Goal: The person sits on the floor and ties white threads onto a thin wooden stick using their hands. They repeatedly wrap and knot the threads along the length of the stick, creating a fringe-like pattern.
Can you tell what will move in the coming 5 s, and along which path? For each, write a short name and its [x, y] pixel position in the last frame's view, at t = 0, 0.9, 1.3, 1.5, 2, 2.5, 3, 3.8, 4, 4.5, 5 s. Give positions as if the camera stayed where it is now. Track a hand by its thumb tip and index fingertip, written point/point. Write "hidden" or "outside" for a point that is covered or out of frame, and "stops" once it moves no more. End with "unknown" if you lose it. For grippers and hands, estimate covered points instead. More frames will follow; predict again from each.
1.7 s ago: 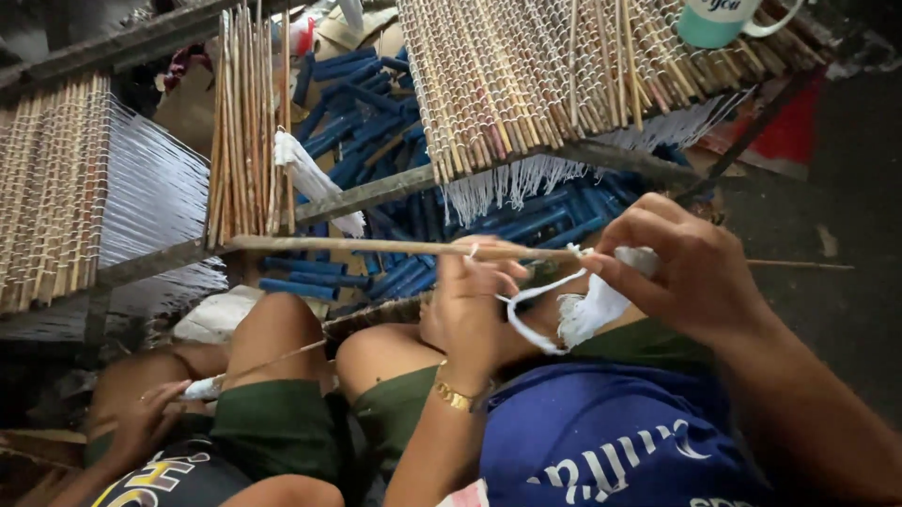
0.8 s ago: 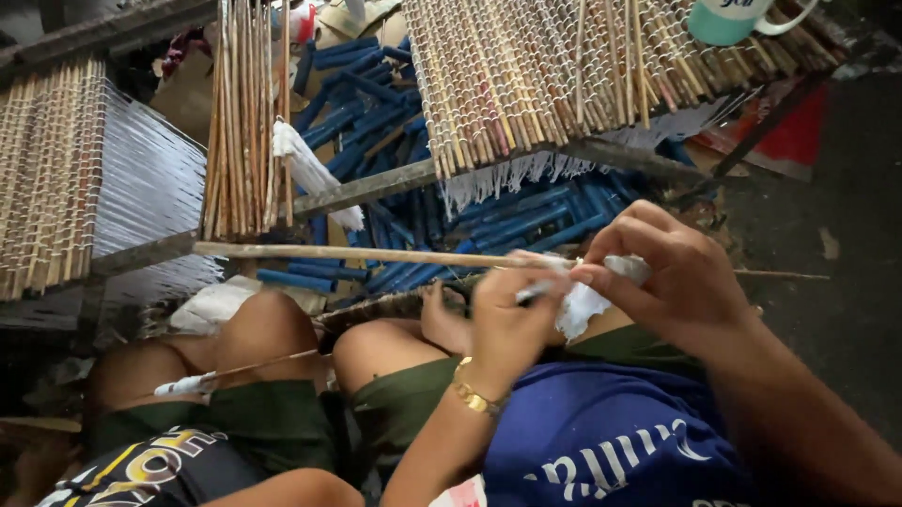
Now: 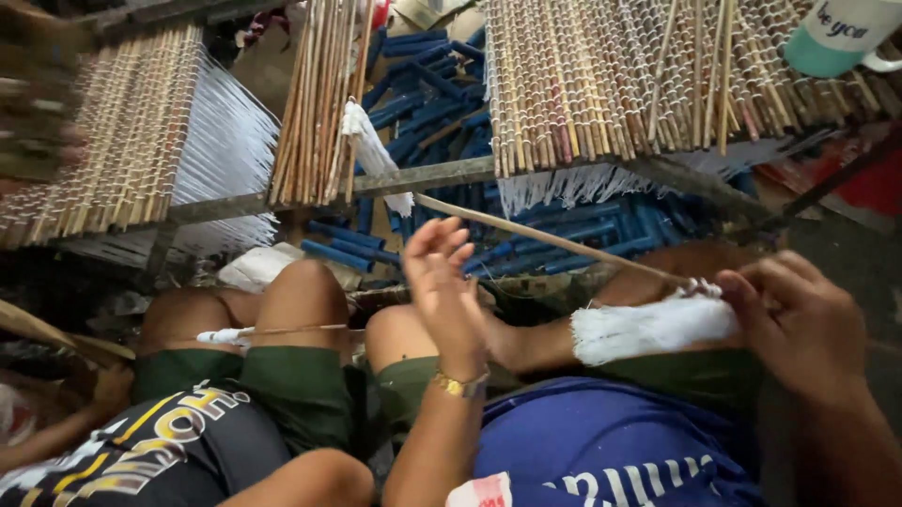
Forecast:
thin wooden stick: [648, 270] [630, 349] [641, 251] [638, 229] [607, 230] [606, 228] [588, 236] [566, 237] [549, 245] [555, 246] [562, 245]
bundle of white threads: [655, 327] [645, 330] [659, 313] [670, 269] [652, 275] [644, 281] [643, 301] [663, 303] [663, 310] [650, 316] [650, 298]
left hand: [440, 255]/[440, 229] [345, 100]/[364, 111] [326, 196]/[343, 199] [571, 244]/[576, 234] [628, 260]/[630, 257] [594, 249]/[610, 255] [531, 246]/[548, 248] [635, 276]/[645, 279] [645, 281]/[650, 266] [590, 268]/[608, 269] [600, 277]/[592, 276]
right hand: [723, 281]/[731, 294] [686, 337]/[689, 349] [700, 267]/[704, 266] [708, 226]/[701, 226] [674, 238]/[674, 234] [666, 247]/[674, 245] [641, 262]/[680, 264] [671, 264]/[674, 261] [668, 265]/[664, 262] [638, 271]/[654, 268] [640, 272]/[656, 255]

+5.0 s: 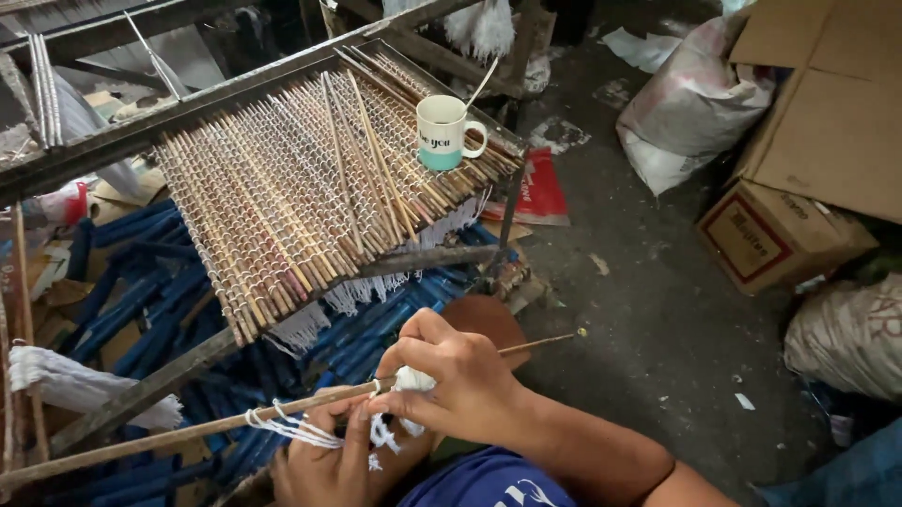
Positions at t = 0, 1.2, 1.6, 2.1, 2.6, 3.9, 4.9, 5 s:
thin wooden stick: [310, 403] [285, 415] [288, 413] [306, 400] [329, 374] [303, 354] [325, 331] [333, 322]
bundle of white threads: [409, 401] [391, 410] [401, 424] [396, 399] [404, 403] [387, 382] [407, 359] [405, 351]
left hand: [368, 403]/[366, 402] [376, 415]/[383, 404] [357, 418]/[363, 405] [293, 425]/[307, 399] [251, 425]/[263, 421] [207, 421]/[230, 409] [97, 458]/[116, 465] [107, 452]/[126, 458]
right hand: [373, 399]/[384, 372] [369, 394]/[379, 375] [370, 391]/[379, 377] [389, 374]/[372, 363] [407, 353]/[385, 345] [384, 335]/[364, 319] [402, 310]/[397, 299] [409, 299]/[403, 284]

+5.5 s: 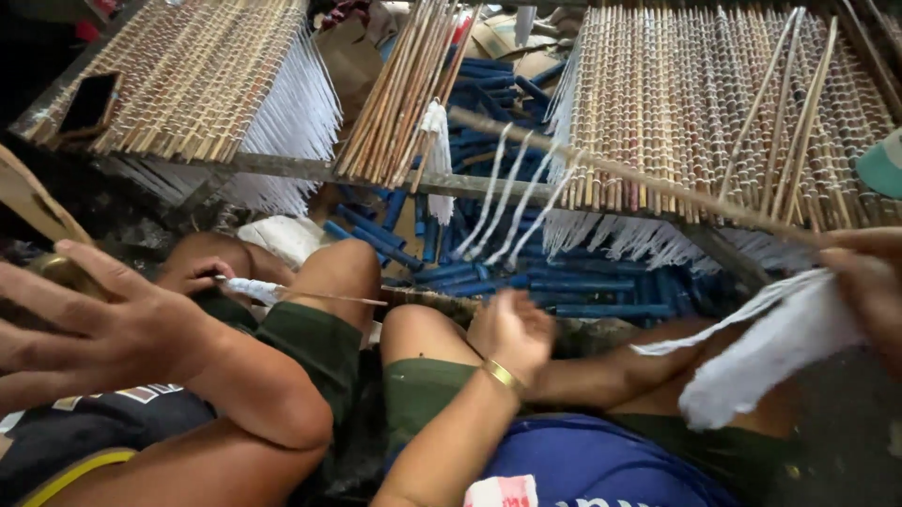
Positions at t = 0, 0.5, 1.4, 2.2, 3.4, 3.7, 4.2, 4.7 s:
thin wooden stick: [691, 197] [653, 274] [626, 264] [608, 273] [615, 255] [616, 256] [613, 261] [597, 246]
bundle of white threads: [768, 345] [677, 327] [697, 346] [698, 351] [709, 349] [699, 349] [700, 349] [688, 351]
left hand: [515, 282]/[521, 304] [634, 263]/[651, 262] [675, 308]/[682, 305] [689, 325]/[689, 321] [691, 322]/[693, 310] [648, 288]/[653, 267] [631, 291]/[633, 290] [620, 271]/[637, 303]
right hand: [829, 256]/[824, 238] [743, 320]/[738, 292] [760, 320]/[746, 301] [714, 327]/[735, 319] [730, 313]/[749, 319] [729, 315]/[749, 318] [730, 319]/[749, 309] [734, 315]/[714, 289]

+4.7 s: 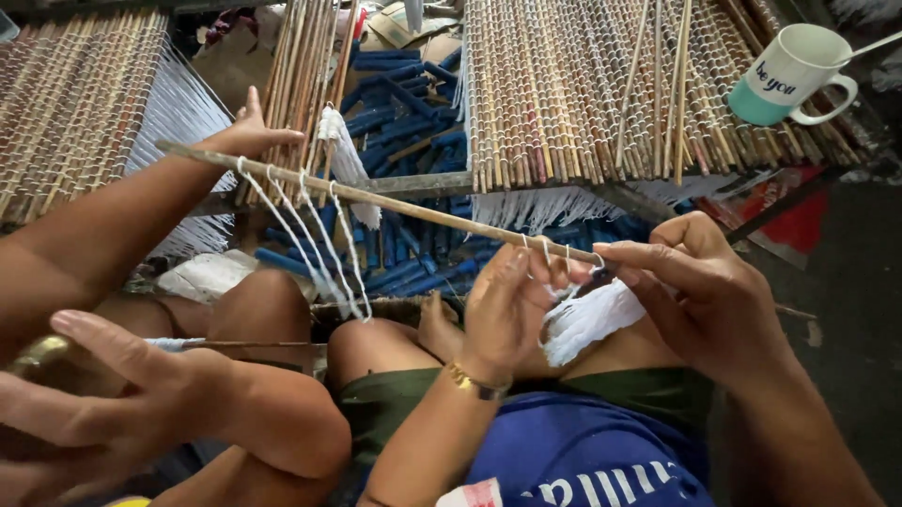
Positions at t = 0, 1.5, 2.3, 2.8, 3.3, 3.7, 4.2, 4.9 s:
thin wooden stick: [493, 232] [574, 178] [550, 217] [538, 247] [476, 229] [464, 223] [456, 217] [437, 215]
bundle of white threads: [595, 315] [674, 280] [643, 296] [596, 298] [614, 298] [608, 300] [614, 300] [618, 314]
left hand: [518, 253]/[540, 281] [470, 252]/[469, 208] [468, 235]/[469, 191] [572, 250]/[597, 247] [547, 239]/[569, 236] [565, 257]/[578, 264] [586, 273]/[593, 272] [532, 252]/[557, 264]
right hand: [628, 272]/[606, 251] [739, 215]/[730, 206] [680, 247]/[675, 223] [636, 289]/[626, 265] [652, 266]/[645, 249] [654, 269]/[661, 250] [663, 270]/[649, 259] [645, 271]/[664, 277]

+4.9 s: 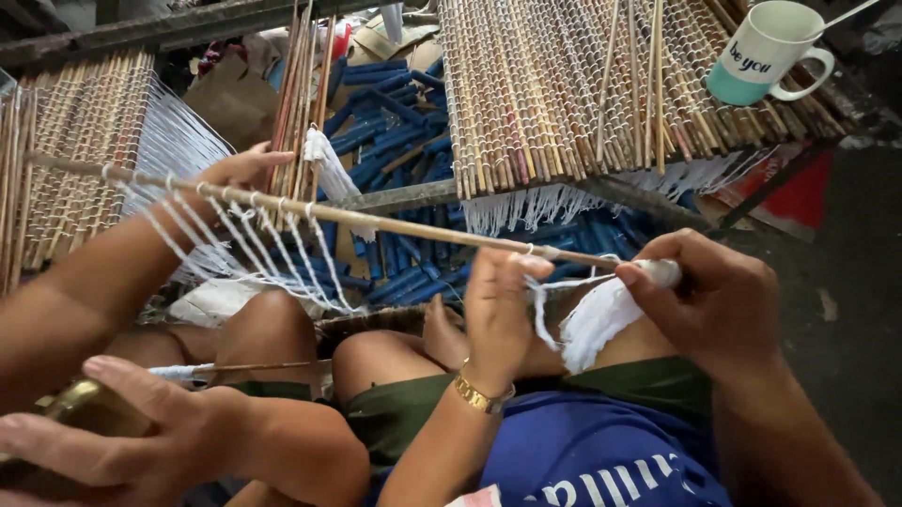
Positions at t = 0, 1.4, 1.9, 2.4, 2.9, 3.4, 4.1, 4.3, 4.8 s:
thin wooden stick: [416, 230] [416, 213] [415, 220] [394, 227] [393, 231] [398, 234] [426, 236] [409, 236] [405, 213]
bundle of white threads: [603, 313] [589, 303] [606, 284] [598, 303] [594, 302] [607, 304] [603, 306] [600, 308] [599, 297]
left hand: [508, 259]/[537, 268] [538, 260]/[549, 263] [617, 296]/[617, 282] [596, 297]/[598, 280] [555, 269]/[552, 256] [593, 290]/[603, 278] [430, 249]/[444, 212] [480, 267]/[470, 262] [485, 246]/[499, 275]
right hand: [625, 267]/[646, 271] [632, 270]/[618, 236] [619, 270]/[624, 260] [607, 283]/[609, 258] [620, 267]/[625, 259] [599, 275]/[633, 269] [623, 266]/[657, 262] [624, 266]/[657, 262] [625, 255]/[644, 254]

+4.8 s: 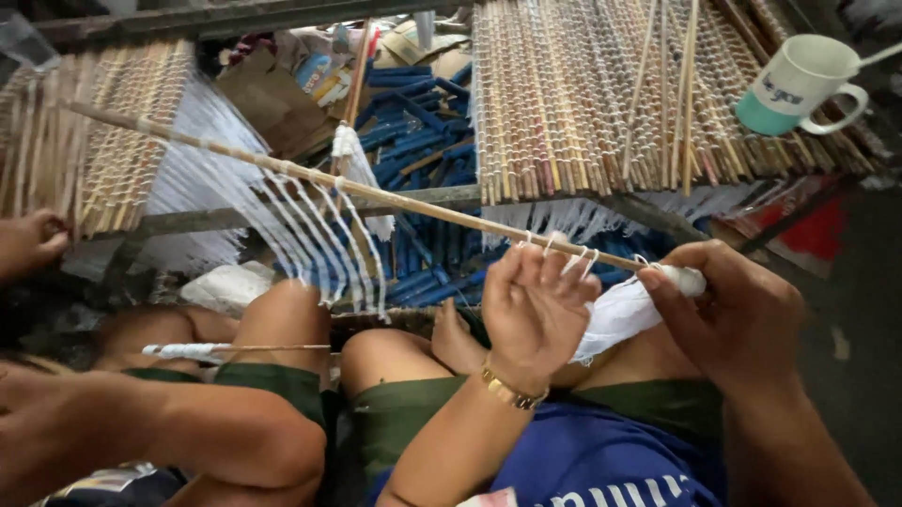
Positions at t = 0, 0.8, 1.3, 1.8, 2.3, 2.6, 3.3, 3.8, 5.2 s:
thin wooden stick: [437, 211] [539, 193] [553, 179] [563, 169] [535, 182] [475, 191] [457, 197] [446, 190] [437, 211]
bundle of white threads: [624, 310] [667, 293] [686, 287] [700, 282] [669, 290] [645, 282] [628, 290] [617, 297] [614, 301]
left hand: [518, 250]/[529, 280] [429, 224]/[450, 251] [414, 268]/[431, 275] [448, 206]/[455, 161] [463, 219]/[465, 174] [631, 273]/[634, 264] [636, 281]/[600, 291] [565, 237]/[568, 261] [563, 258]/[571, 248]
right hand: [654, 270]/[673, 271] [732, 229]/[746, 225] unknown

